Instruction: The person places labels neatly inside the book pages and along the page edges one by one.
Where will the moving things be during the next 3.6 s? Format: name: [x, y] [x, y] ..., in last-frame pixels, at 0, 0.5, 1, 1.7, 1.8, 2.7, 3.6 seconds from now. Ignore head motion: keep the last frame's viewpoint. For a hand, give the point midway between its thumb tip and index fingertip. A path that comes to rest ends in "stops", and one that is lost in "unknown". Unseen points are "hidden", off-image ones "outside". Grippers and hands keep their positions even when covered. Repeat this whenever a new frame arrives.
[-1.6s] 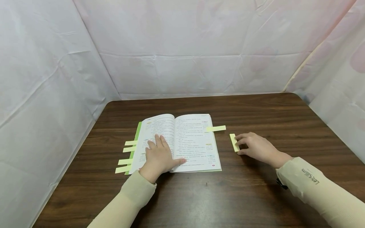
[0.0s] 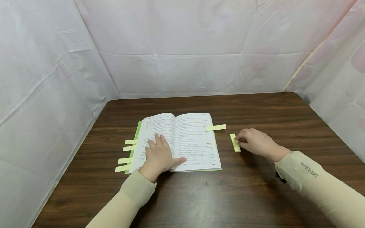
yellow sticky label: [236, 140] [235, 138] [235, 137] [235, 135] [236, 134] stops
right hand: [238, 143] [237, 140] [235, 137] [234, 139] [234, 140] [232, 137] [234, 137]

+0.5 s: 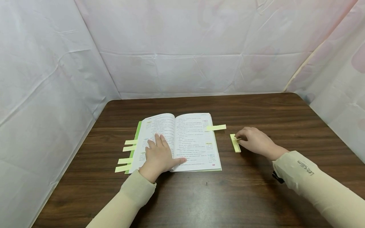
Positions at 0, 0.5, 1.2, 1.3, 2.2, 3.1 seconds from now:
yellow sticky label: [236, 138] [236, 137] [235, 135] [236, 134] stops

